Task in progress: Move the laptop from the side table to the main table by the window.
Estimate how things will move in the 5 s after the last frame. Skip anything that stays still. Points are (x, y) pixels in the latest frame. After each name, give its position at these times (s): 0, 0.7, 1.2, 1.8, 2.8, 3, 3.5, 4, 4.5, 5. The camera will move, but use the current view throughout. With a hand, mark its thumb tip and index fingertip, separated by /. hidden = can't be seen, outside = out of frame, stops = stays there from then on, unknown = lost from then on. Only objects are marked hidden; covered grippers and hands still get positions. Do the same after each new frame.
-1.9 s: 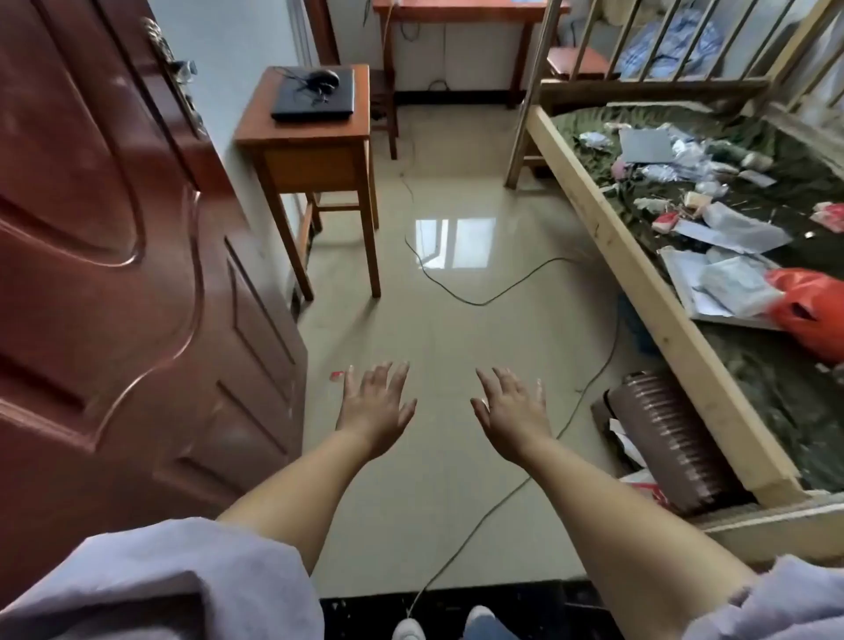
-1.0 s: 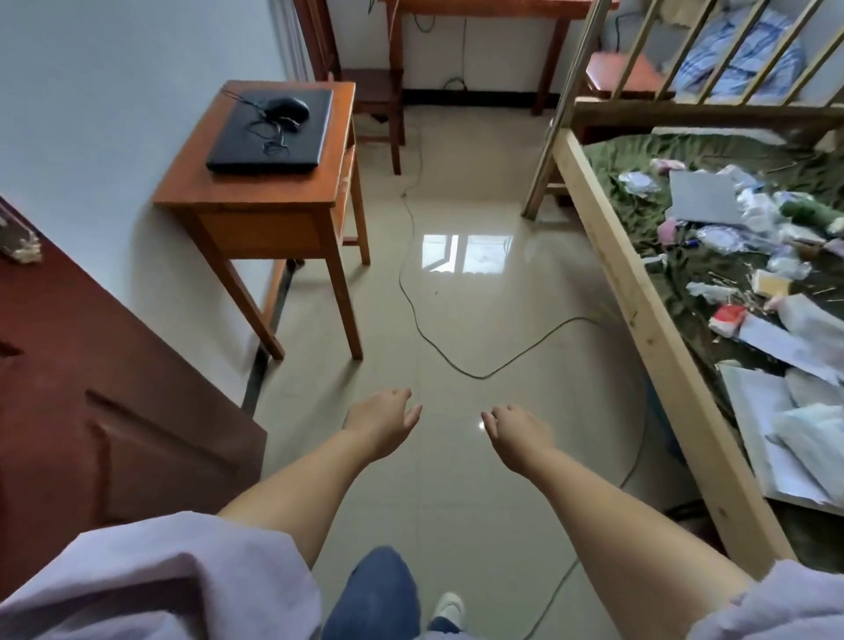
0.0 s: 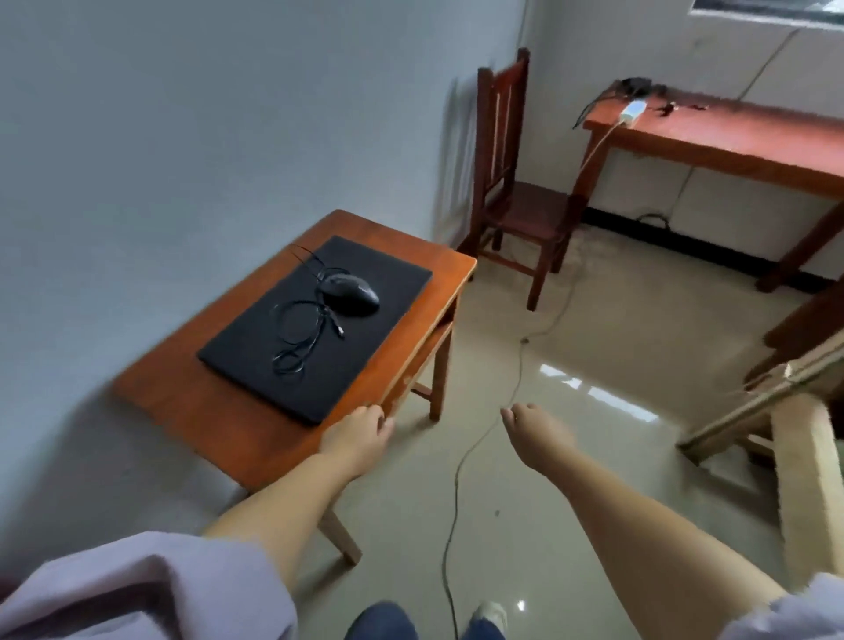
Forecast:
black Dell laptop: (316, 327) (316, 327) (337, 331) (417, 271) (724, 249) (736, 222) (786, 164) (798, 138) (791, 133) (794, 131)
black wired mouse: (348, 293) (348, 293) (348, 293) (443, 249) (762, 242) (771, 215) (819, 155) (828, 125) (820, 120) (815, 118)
left hand: (390, 414)/(381, 426) (243, 365)/(240, 375) (228, 376)/(236, 408) (316, 264)/(318, 294) (649, 204)/(630, 223) (667, 184)/(647, 202) (727, 133)/(706, 151) (737, 117)/(722, 134) (736, 113)/(721, 128) (735, 116)/(723, 124)
right hand: (520, 423)/(511, 418) (396, 263)/(399, 265) (376, 254)/(394, 263) (490, 218)/(492, 248) (839, 255)/(827, 287) (843, 226)/(828, 256) outside outside outside outside

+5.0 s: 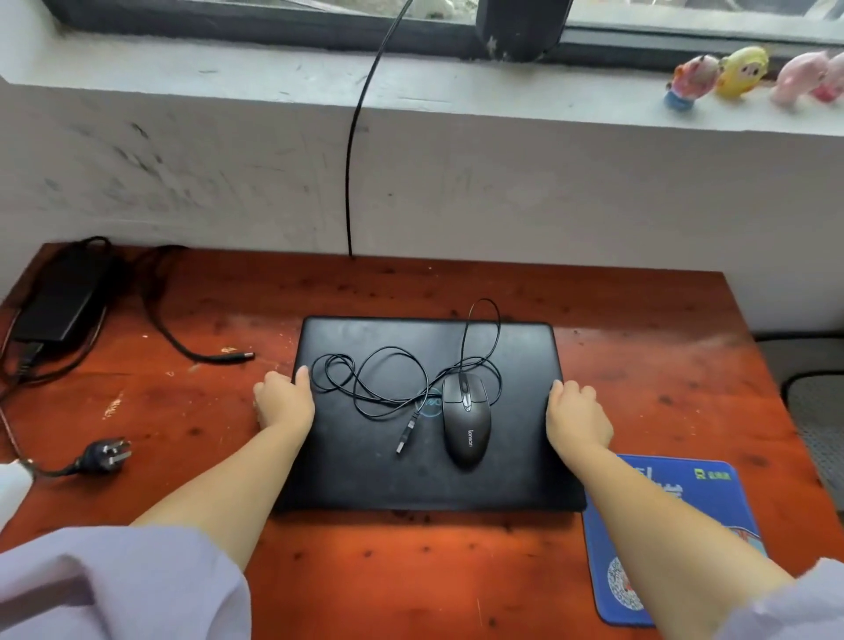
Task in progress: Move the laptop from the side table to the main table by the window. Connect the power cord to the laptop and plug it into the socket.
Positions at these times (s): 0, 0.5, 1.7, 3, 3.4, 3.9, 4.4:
black Dell laptop: (430, 414) (421, 415) (331, 379) (294, 368) outside stops
black power cord with adapter: (69, 298) (69, 298) (47, 288) (54, 290) (40, 295) outside outside
left hand: (299, 367)/(286, 385) (260, 376)/(264, 368) (267, 314)/(278, 309) (295, 339)/(293, 335) (279, 354)/(282, 333) (14, 481)/(33, 459) (3, 539)/outside
right hand: (561, 383)/(569, 396) (422, 314)/(423, 305) (317, 280)/(337, 307) (318, 311)/(331, 331) (337, 326)/(331, 317) (149, 413)/(141, 408) (85, 452)/(91, 439)

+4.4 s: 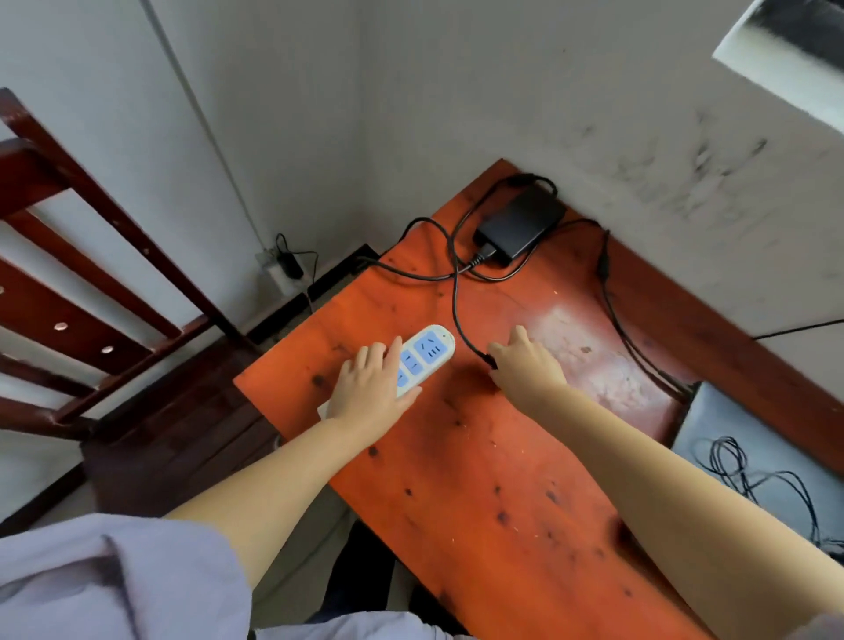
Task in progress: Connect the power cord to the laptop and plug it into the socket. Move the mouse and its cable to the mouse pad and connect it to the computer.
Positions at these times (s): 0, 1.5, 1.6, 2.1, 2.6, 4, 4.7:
black power cord with adapter: (520, 222) (516, 236) (514, 237) (517, 237) (520, 237) (731, 378) (731, 378)
left hand: (420, 386)/(395, 335) (415, 383)/(390, 337) (415, 383)/(391, 336) (413, 379)/(389, 333) (414, 381)/(390, 337) (426, 385)/(416, 346) (768, 561)/(772, 515)
right hand: (497, 364)/(496, 352) (454, 331)/(446, 317) (453, 332)/(445, 317) (442, 341)/(443, 329) (440, 331)/(435, 318) (521, 347)/(524, 317) outside

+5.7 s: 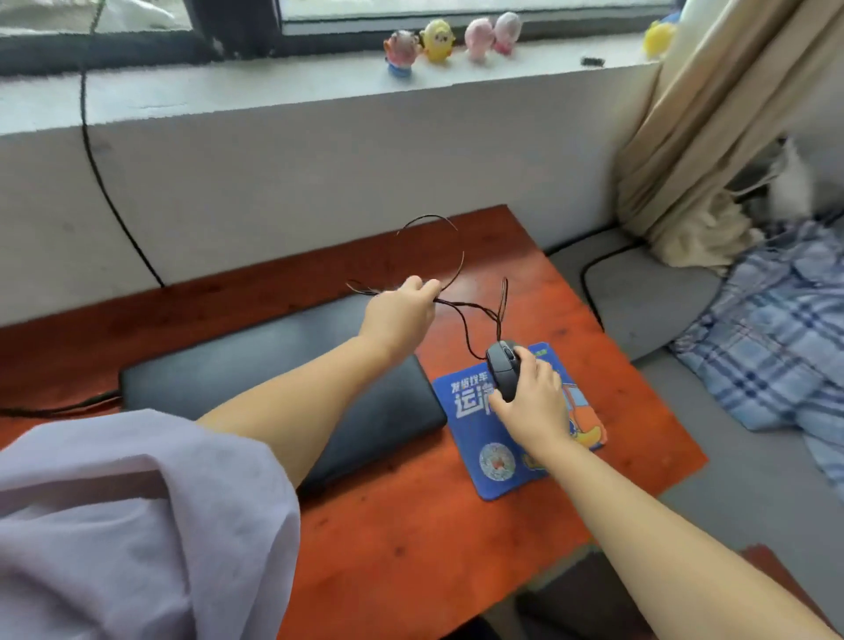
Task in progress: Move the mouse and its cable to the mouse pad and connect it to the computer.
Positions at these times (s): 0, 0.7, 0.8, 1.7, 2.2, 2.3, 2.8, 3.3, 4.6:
black Dell laptop: (277, 389) (277, 389) (277, 389) (302, 417) (306, 399) (305, 396) (311, 392) (311, 395) (297, 398)
black wired mouse: (505, 371) (547, 419) stops
left hand: (423, 300)/(423, 296) (458, 250)/(484, 239) (448, 254)/(464, 244) (378, 289)/(365, 306) (366, 254)/(351, 270) (364, 252)/(350, 265) (365, 252)/(353, 263) (368, 259)/(355, 270) (364, 287)/(354, 284)
right hand: (492, 391)/(519, 349) (505, 258)/(498, 239) (466, 246)/(461, 215) (434, 246)/(429, 261) (400, 279)/(408, 291) (398, 275)/(404, 289) (386, 267)/(393, 288) (385, 278)/(406, 297) (436, 266)/(434, 288)

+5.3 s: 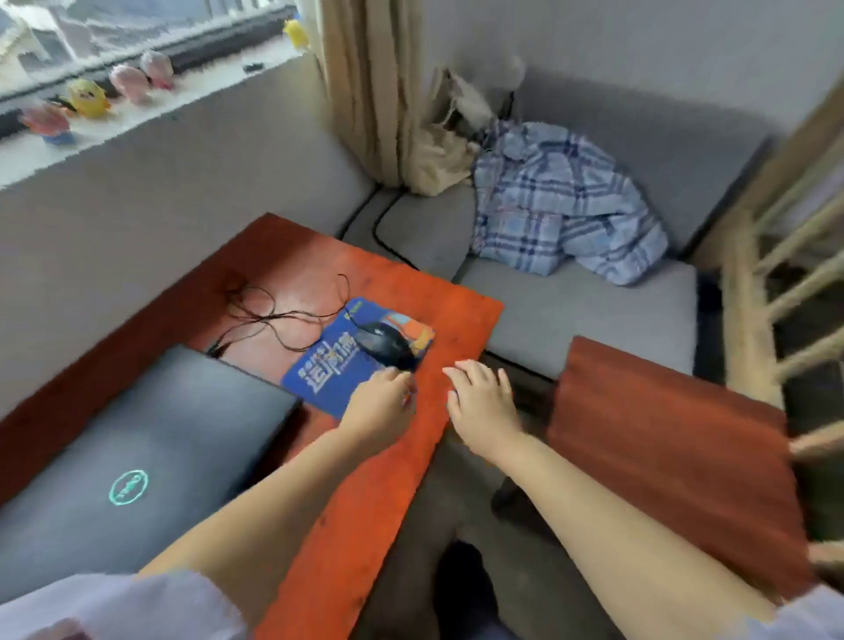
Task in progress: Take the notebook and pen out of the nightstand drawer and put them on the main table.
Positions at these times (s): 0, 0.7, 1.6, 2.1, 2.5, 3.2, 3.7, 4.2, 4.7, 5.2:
wooden drawer with red front: hidden (635, 531) (622, 561) (628, 561) (627, 594) (633, 591) (633, 591) (633, 591) (633, 591) (637, 554)
gray ring-bound notebook: hidden hidden (624, 544) (624, 544) (624, 544) (616, 550) (621, 560) (638, 592) outside (629, 619)
black pen: hidden hidden (686, 545) (686, 545) (686, 545) (637, 564) (671, 563) (771, 571) outside (723, 593)
left hand: (410, 391)/(411, 386) (564, 510)/(544, 494) (523, 540)/(515, 511) (558, 519)/(557, 522) (553, 562)/(544, 568) (568, 511)/(557, 503) (596, 501)/(580, 505) (601, 533)/(599, 541) outside (637, 605)/(643, 601)
right hand: (451, 392)/(444, 367) (698, 570)/(705, 563) (723, 634)/(746, 621) (701, 589)/(701, 599) (698, 625)/(701, 632) (623, 574)/(605, 565) (651, 577)/(641, 573) (733, 577)/(729, 577) outside (703, 590)/(690, 582)

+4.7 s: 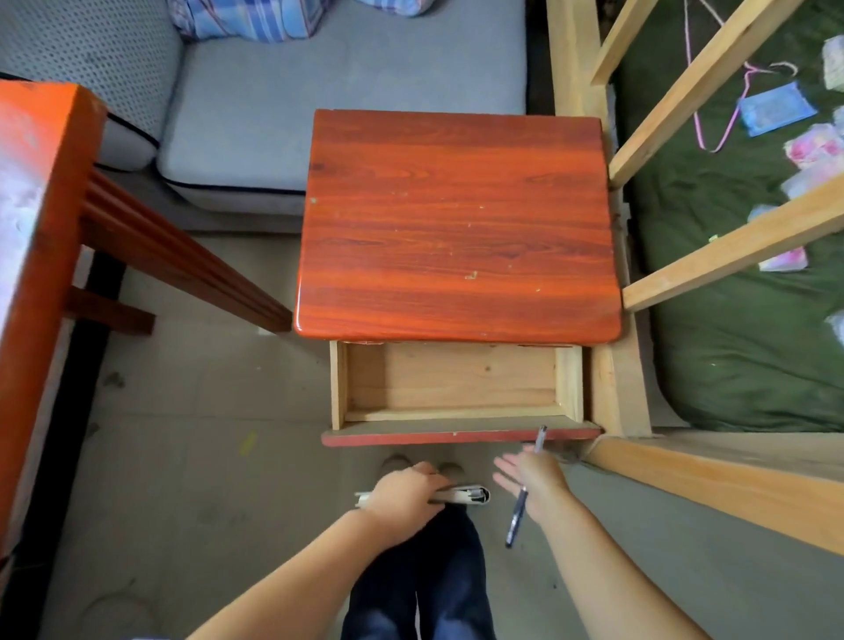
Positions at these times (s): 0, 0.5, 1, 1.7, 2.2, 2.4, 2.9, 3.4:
wooden drawer with red front: (459, 409) (460, 378) (449, 347) hidden hidden hidden hidden hidden
gray ring-bound notebook: (442, 496) (467, 441) (457, 394) (91, 434) hidden hidden outside outside
black pen: (525, 488) (518, 409) (513, 364) hidden hidden hidden hidden outside
left hand: (441, 501)/(450, 484) (457, 436)/(471, 424) (441, 392)/(454, 386) outside unknown
right hand: (518, 467)/(520, 447) (522, 393)/(517, 384) (513, 370)/(504, 355) outside unknown

